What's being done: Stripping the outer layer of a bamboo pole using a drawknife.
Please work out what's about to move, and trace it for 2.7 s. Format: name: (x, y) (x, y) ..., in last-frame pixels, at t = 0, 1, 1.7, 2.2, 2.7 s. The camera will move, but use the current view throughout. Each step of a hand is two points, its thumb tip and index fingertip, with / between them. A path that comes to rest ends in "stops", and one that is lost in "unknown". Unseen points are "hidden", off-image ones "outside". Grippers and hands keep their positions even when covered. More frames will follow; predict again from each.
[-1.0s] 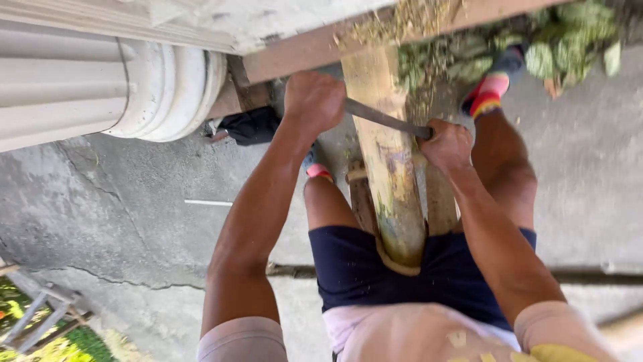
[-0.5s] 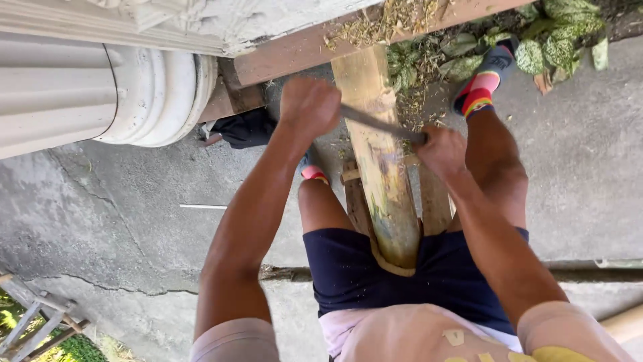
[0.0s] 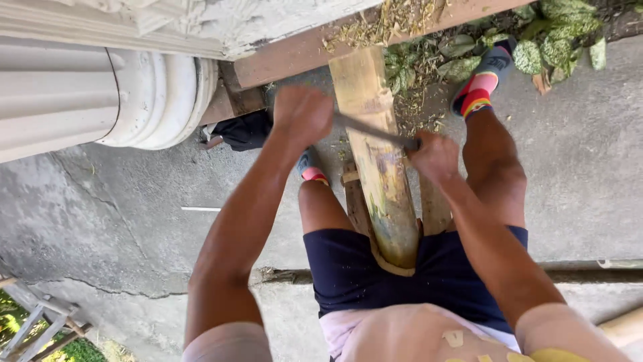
drawknife: (374, 132) (371, 83) (367, 38) (365, 66) (367, 53)
bamboo pole: (378, 161) (378, 161) (378, 161) (378, 161) (377, 180)
left hand: (321, 113)/(319, 117) (312, 70)/(312, 71) (314, 58)/(310, 55) (307, 62)/(300, 34) (408, 117)/(338, 102)
right hand: (414, 143)/(418, 143) (413, 111)/(418, 108) (417, 109)/(420, 102) (411, 81)/(421, 76) (400, 99)/(417, 82)

